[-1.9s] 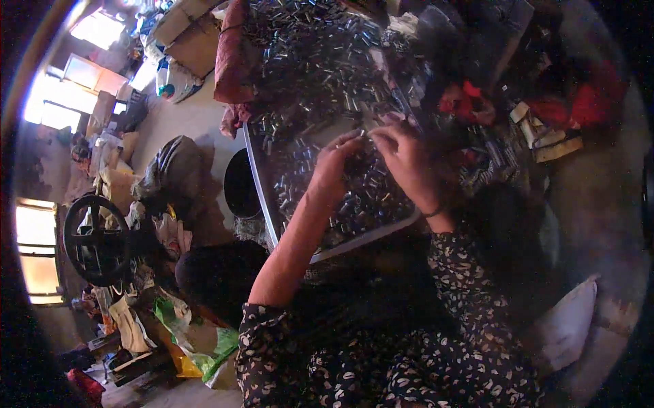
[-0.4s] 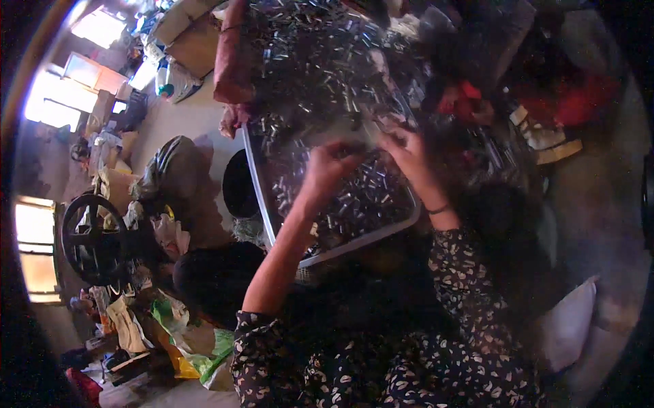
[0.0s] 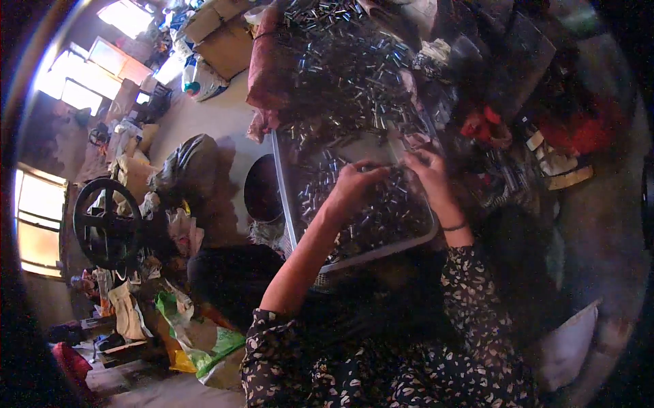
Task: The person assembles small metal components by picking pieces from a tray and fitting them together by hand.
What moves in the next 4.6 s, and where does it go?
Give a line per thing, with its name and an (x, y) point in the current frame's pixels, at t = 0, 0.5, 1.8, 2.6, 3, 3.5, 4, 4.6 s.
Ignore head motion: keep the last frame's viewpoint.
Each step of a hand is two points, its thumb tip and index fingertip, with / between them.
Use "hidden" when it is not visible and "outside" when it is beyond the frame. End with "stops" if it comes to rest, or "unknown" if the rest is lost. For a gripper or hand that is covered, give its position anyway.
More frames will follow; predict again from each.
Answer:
dark machine handwheel with green spokes: (585, 22) (585, 22) (585, 22) (585, 22) (591, 34) (595, 43) (608, 71) (598, 69)
small shiny metal tube: (396, 165) (396, 165) (429, 167) hidden hidden hidden hidden hidden
left hand: (392, 180)/(392, 168) (386, 171)/(388, 172) (420, 171)/(424, 173) (427, 168)/(429, 170) (436, 155)/(437, 160) (425, 128)/(427, 131) (429, 119)/(431, 124) (436, 110)/(434, 114)
right hand: (408, 153)/(407, 163) (408, 153)/(405, 159) (437, 157)/(435, 158) (576, 154)/(585, 142) unknown

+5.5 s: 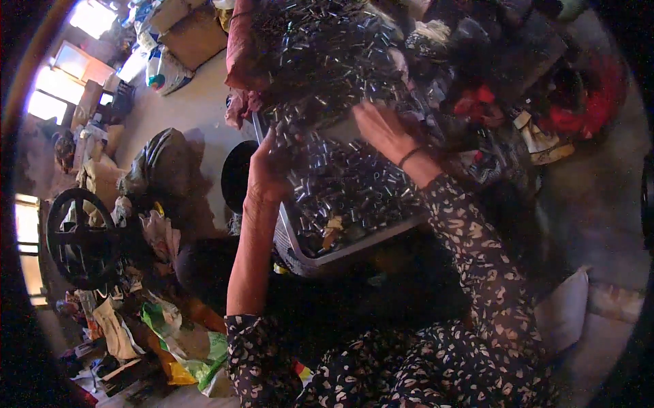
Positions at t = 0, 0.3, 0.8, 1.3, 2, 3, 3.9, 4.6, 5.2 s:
small shiny metal tube: hidden hidden hidden hidden (400, 133) (402, 134) (394, 136) (383, 143) (391, 144)
left hand: (270, 127)/(290, 123) (267, 129)/(287, 125) (332, 128)/(328, 122) (345, 123)/(344, 114) (358, 127)/(354, 121) (354, 124)/(348, 120) (376, 150)/(378, 146) (379, 157)/(380, 149) (382, 152)/(384, 145)
right hand: (364, 117)/(363, 116) (342, 123)/(341, 121) (387, 127)/(388, 115) (402, 143)/(398, 133) (408, 135)/(404, 126) (409, 137)/(404, 133) (395, 132)/(394, 125) (398, 138)/(394, 142) (402, 139)/(401, 136)

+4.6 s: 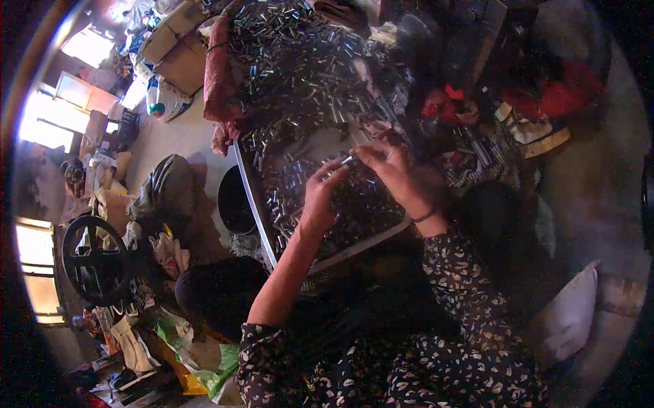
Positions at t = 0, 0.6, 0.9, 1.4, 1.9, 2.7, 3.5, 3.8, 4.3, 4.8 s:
left hand: (346, 173)/(348, 165) (348, 167)/(352, 160) (347, 167)/(351, 160) (338, 168)/(342, 169) (340, 176)/(343, 167) (341, 186)/(343, 172) (361, 181)/(370, 176) (359, 176)/(367, 172) stops
right hand: (358, 152)/(359, 156) (367, 152)/(369, 148) (364, 152)/(364, 149) (351, 155)/(356, 149) (355, 155)/(356, 150) (368, 156)/(371, 152) (445, 109)/(447, 111) (444, 101)/(447, 105) stops

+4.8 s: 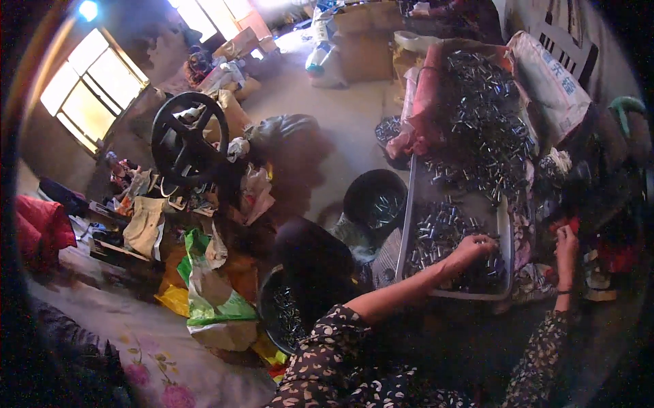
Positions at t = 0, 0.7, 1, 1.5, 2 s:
left hand: (492, 246)/(495, 248) (482, 248)/(485, 251) (474, 249)/(472, 247) (476, 254)/(470, 238) (478, 255)/(472, 247)
right hand: (560, 228)/(560, 231) (518, 244)/(516, 243) (487, 243)/(484, 243) (489, 242)/(488, 240) (492, 242)/(493, 240)

